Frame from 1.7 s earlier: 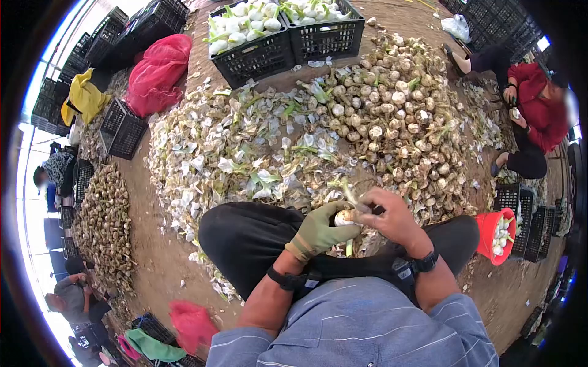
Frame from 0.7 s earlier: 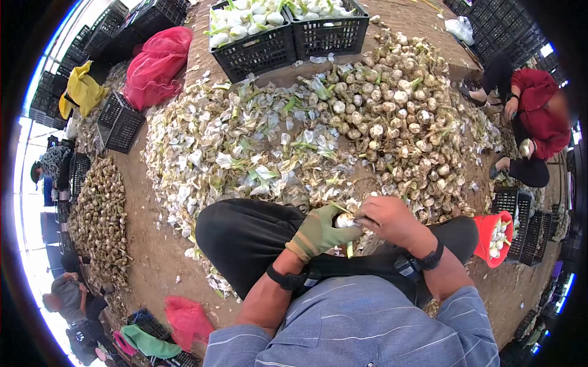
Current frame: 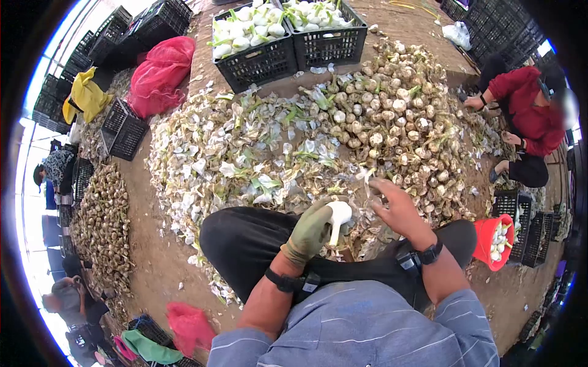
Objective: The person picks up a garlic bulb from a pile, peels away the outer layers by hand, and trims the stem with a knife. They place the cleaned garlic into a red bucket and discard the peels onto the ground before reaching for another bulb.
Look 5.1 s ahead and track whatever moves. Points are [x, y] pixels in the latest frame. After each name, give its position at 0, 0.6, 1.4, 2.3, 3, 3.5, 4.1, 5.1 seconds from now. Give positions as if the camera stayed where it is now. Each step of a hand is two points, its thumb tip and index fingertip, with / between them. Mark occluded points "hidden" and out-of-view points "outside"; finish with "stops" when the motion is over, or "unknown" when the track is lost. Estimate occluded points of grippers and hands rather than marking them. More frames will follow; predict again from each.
white garlic bulb with stem: [339, 214] [343, 215] [347, 227] [340, 221] hidden hidden hidden hidden
small knife: [356, 223] [356, 221] [370, 216] hidden hidden hidden hidden hidden
left hand: [329, 207]/[343, 199] [332, 202]/[345, 210] [337, 204]/[348, 213] [332, 208]/[338, 206] [334, 202]/[336, 196] [352, 208]/[356, 205] [364, 206]/[362, 203] [350, 190]/[357, 183]
right hand: [374, 203]/[373, 182] [348, 227]/[353, 213] [364, 215]/[361, 212] [357, 217]/[354, 219] [383, 74]/[379, 77] [437, 164]/[442, 170] [430, 143]/[433, 139] [379, 189]/[385, 172]

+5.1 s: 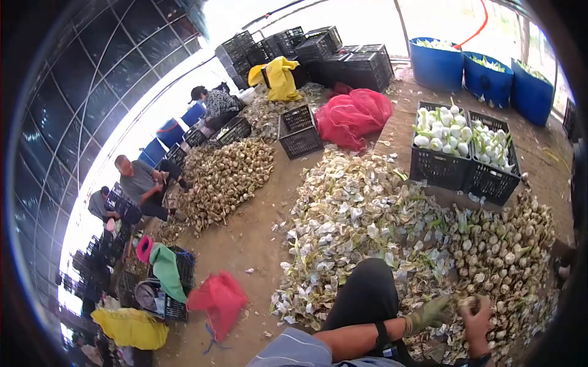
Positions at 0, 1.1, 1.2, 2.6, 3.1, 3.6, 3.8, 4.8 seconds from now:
white garlic bulb with stem: [469, 306] [444, 315] [443, 318] [436, 312] [440, 316] [435, 317] [438, 318] [429, 318]
left hand: [448, 299]/[453, 298] [428, 330]/[444, 309] [427, 325]/[442, 306] [436, 308]/[446, 302] [438, 326]/[445, 306] [434, 316]/[442, 315] [438, 313]/[443, 316] [434, 302]/[441, 312]
right hand: [464, 309]/[474, 299] [444, 320]/[451, 311] [446, 319]/[450, 311] [449, 326]/[455, 317] [443, 327]/[449, 321] [445, 323]/[447, 316] [444, 321]/[449, 312] [474, 312]/[469, 311]

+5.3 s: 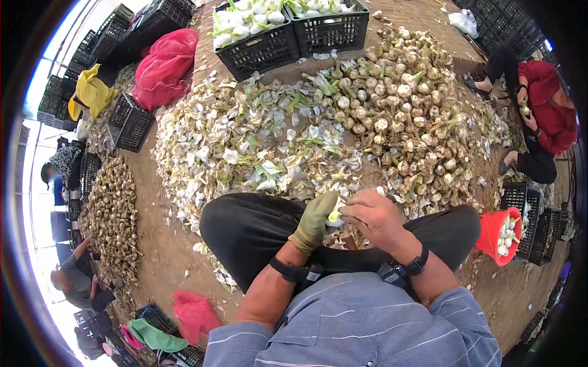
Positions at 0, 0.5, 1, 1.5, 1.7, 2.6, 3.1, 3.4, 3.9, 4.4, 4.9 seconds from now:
small knife: [345, 199] hidden hidden hidden [347, 203] hidden hidden hidden [344, 206] [342, 209] [340, 211]
left hand: [336, 200]/[342, 202] [343, 199]/[350, 205] [343, 207]/[350, 197] [333, 198]/[340, 198] [330, 199]/[337, 199] [338, 205]/[340, 204] [332, 201]/[341, 203] [333, 207]/[335, 202] [341, 211]/[343, 203] [344, 223]/[340, 205] [308, 194]/[337, 198]
right hand: [347, 221]/[345, 212] [356, 208]/[356, 201] [367, 186]/[367, 179] [352, 211]/[351, 200] [349, 214]/[353, 208] [350, 207]/[353, 202] [350, 210]/[349, 196] [347, 213]/[350, 205] [352, 212]/[351, 203] [371, 196]/[367, 188] [337, 229]/[340, 207]

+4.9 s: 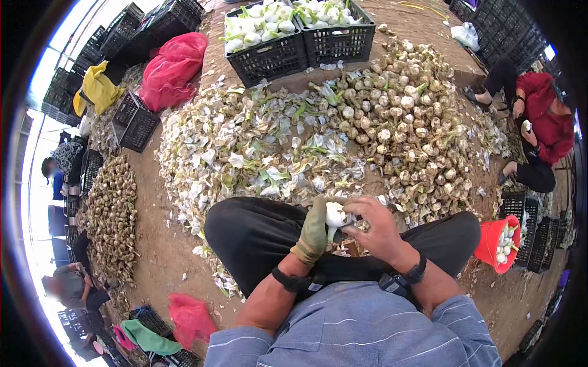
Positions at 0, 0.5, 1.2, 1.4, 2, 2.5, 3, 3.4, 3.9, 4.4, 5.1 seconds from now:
white garlic bulb with stem: [335, 216] [336, 223] [339, 225] [339, 224] [341, 229] [340, 219] [357, 181] [365, 154] [373, 118] [510, 224] hidden
left hand: [317, 196]/[344, 201] [340, 218]/[339, 209] [335, 197]/[348, 214] [334, 196]/[347, 212] [339, 201]/[357, 216] [331, 190]/[350, 207] [337, 184]/[352, 188] [341, 172]/[342, 179] [336, 156]/[339, 154] [388, 173]/[389, 173] [422, 195]/[422, 197]
right hand: [345, 229]/[348, 208] [351, 226]/[350, 218] [352, 226]/[351, 217] [352, 223]/[355, 218] [351, 222]/[351, 221] [356, 215]/[357, 208] [351, 186]/[358, 170] [376, 148]/[362, 150] [376, 110]/[373, 111] [515, 220]/[510, 218] [437, 270]/[433, 274]

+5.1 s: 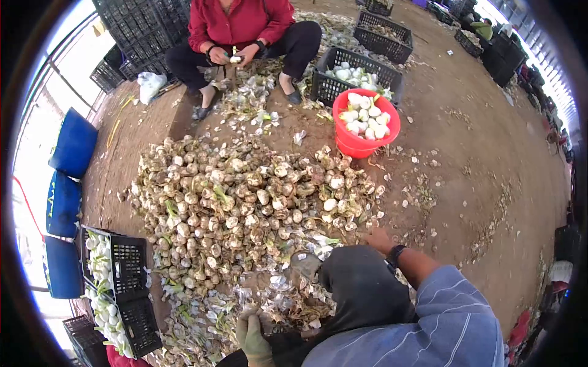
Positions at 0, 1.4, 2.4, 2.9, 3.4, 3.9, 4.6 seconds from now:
large garlic bulb with long green stem: hidden [258, 314] [264, 346] [261, 346] [257, 351] [256, 357] [265, 351]
left hand: [251, 315]/[254, 311] [262, 315]/[248, 295] [283, 348]/[247, 341] [270, 355]/[256, 334] [245, 351]/[257, 334] [253, 366]/[256, 341] [270, 356]/[267, 340]
right hand: [364, 237]/[367, 239] [255, 304]/[252, 286] [267, 336]/[257, 326] [268, 334]/[259, 320] [274, 347]/[263, 349] [259, 331]/[253, 330] [269, 352]/[263, 347]

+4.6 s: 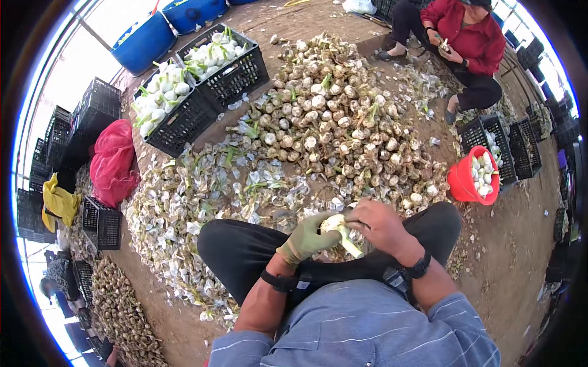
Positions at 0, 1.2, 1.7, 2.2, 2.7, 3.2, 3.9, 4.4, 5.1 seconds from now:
large garlic bulb with long green stem: [334, 228] [320, 222] [300, 213] [304, 224] [313, 225] [311, 220] [303, 192] [159, 100] hidden
left hand: [338, 234]/[343, 221] [309, 215]/[330, 203] [287, 195]/[310, 196] [292, 200]/[314, 204] [300, 215]/[313, 196] [300, 202]/[311, 190] [299, 196]/[294, 189] [153, 107]/[151, 106] [150, 82]/[147, 80]
right hand: [349, 228]/[350, 219] [367, 211]/[358, 216] [343, 240]/[344, 231] [326, 230]/[328, 224] [324, 224]/[326, 212] [325, 216]/[321, 207] [301, 205]/[301, 178] [309, 161]/[311, 149] [342, 173]/[346, 167]

